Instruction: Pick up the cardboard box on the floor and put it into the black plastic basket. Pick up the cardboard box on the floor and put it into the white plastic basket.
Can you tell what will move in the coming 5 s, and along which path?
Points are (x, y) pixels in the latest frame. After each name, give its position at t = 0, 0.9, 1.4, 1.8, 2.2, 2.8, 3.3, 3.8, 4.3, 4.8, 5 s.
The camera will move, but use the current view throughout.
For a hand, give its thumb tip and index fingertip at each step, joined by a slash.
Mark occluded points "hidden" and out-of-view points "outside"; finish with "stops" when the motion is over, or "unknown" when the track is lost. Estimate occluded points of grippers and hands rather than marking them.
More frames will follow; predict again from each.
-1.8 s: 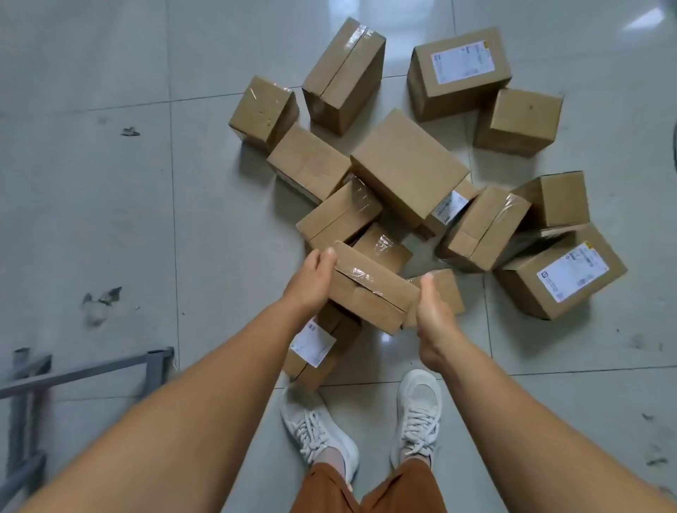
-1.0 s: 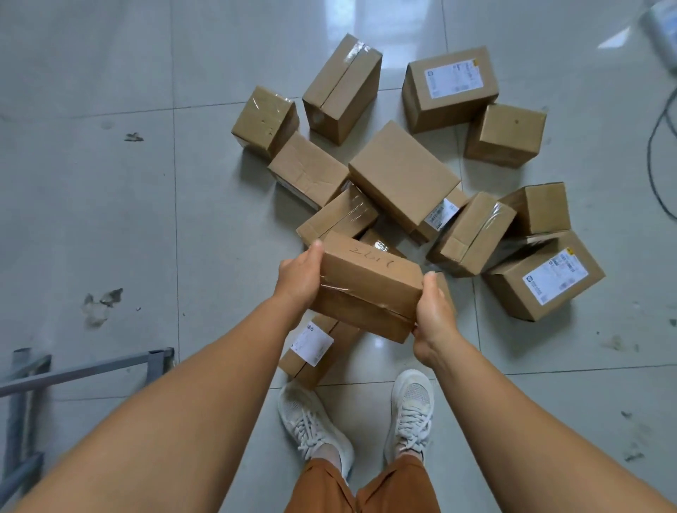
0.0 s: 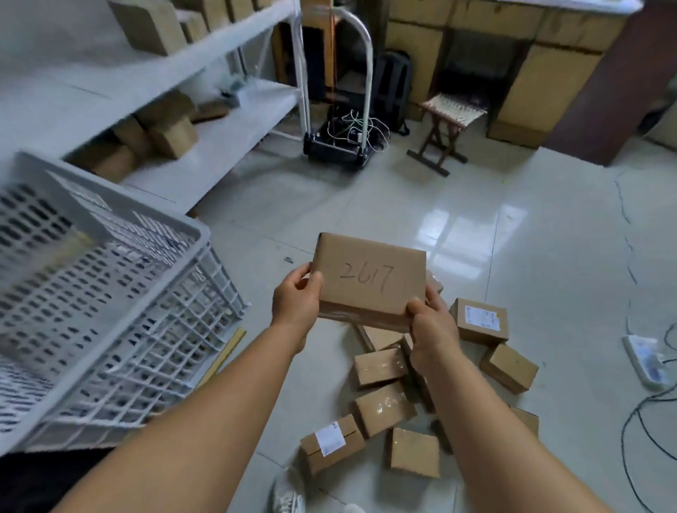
cardboard box marked 2617: (369, 280) outside outside outside outside outside outside outside stops
left hand: (315, 272)/(313, 261) outside outside outside outside outside outside outside outside (79, 444)/(122, 436) (218, 423)/(235, 431)
right hand: (408, 306)/(416, 280) outside outside outside outside outside outside outside outside (177, 426)/(181, 416) (302, 421)/(293, 426)

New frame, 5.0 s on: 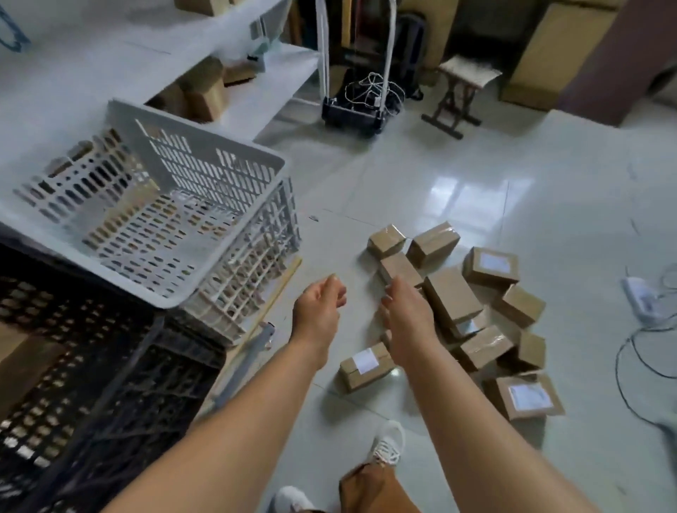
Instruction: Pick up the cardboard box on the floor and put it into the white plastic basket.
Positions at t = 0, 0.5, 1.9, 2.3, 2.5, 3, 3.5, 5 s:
cardboard box with white label over its edge: (367, 365) (367, 365) (363, 364) (372, 327) (383, 300) (423, 258) (435, 223) (148, 174)
left hand: (336, 278)/(347, 285) (366, 298)/(373, 308) (339, 349)/(344, 360) (347, 314)/(346, 314) (357, 295)/(354, 290) (380, 222)/(387, 239) (395, 211)/(394, 203) (98, 183)/(65, 177)
right hand: (394, 279)/(381, 290) (433, 293)/(423, 301) (382, 340)/(383, 347) (401, 306)/(400, 313) (419, 284)/(415, 291) (479, 231)/(458, 248) (491, 208)/(484, 212) (168, 144)/(171, 133)

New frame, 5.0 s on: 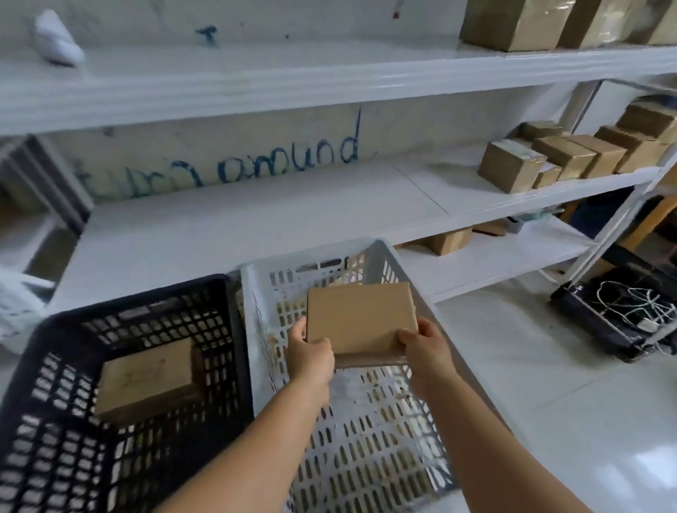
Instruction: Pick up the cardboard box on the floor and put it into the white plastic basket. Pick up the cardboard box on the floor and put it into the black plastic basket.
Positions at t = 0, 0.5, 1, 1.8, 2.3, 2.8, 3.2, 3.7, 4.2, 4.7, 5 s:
cardboard box with white label over its edge: (361, 323) (328, 336) (307, 333) stops
left hand: (319, 340)/(302, 314) (305, 350)/(290, 346) (300, 349)/(294, 358) (321, 321)/(327, 333) (414, 369)/(415, 370) outside outside outside outside outside outside
right hand: (399, 333)/(408, 316) (361, 338)/(363, 322) (339, 333)/(342, 321) (360, 314)/(364, 318) (467, 382)/(457, 376) outside outside outside outside outside outside

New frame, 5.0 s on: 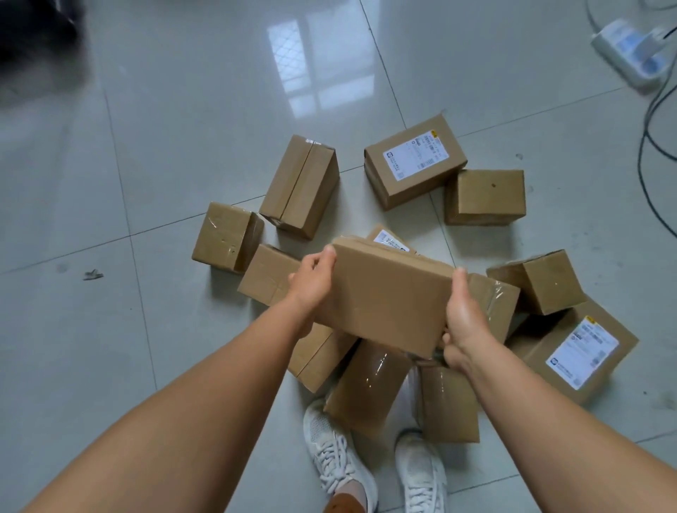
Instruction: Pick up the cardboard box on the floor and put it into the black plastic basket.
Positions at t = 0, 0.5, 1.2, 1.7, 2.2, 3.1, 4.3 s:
large cardboard box with white and yellow label: (386, 296) (369, 295) hidden hidden hidden hidden hidden
left hand: (333, 240)/(333, 253) (144, 218)/(231, 247) unknown
right hand: (456, 263)/(436, 279) (565, 160)/(469, 244) unknown

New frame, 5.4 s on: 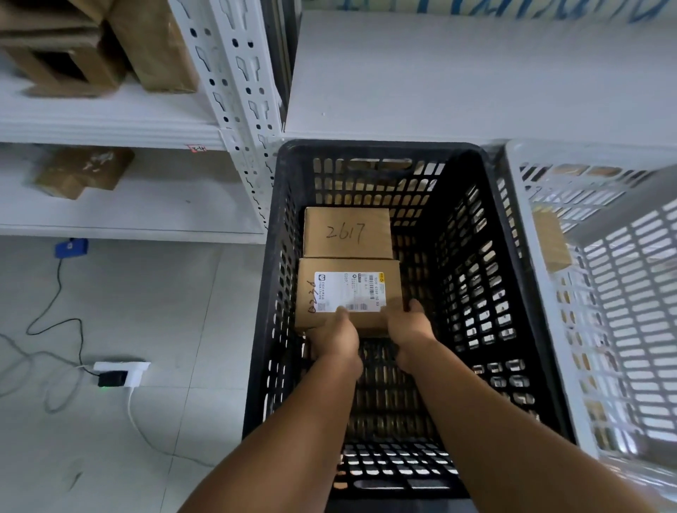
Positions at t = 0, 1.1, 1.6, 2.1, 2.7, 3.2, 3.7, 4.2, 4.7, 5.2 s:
large cardboard box with white and yellow label: (349, 295) (336, 279) stops
left hand: (342, 308)/(332, 318) outside outside outside outside outside outside outside outside outside
right hand: (385, 312)/(402, 303) outside outside outside outside outside outside outside outside outside

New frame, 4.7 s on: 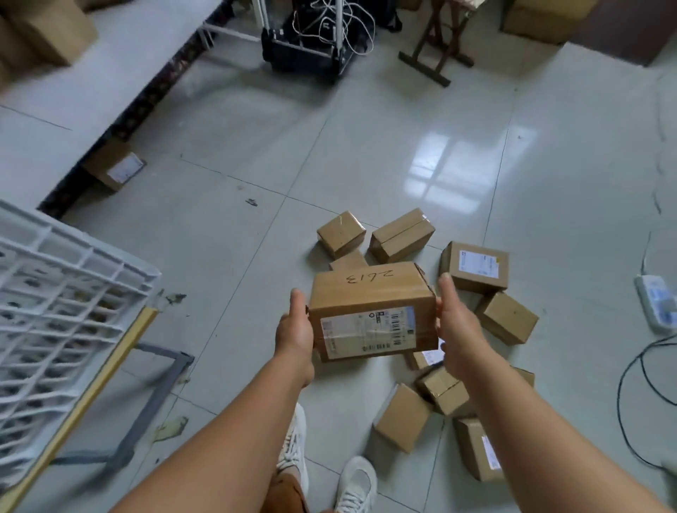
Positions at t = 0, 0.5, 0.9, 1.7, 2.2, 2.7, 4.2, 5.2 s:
cardboard box marked 2613: (372, 310) (301, 251) outside hidden outside outside outside outside
left hand: (297, 291)/(322, 306) (196, 257)/(219, 262) outside unknown
right hand: (444, 279)/(419, 301) (379, 248)/(369, 252) (62, 147)/(75, 154) unknown

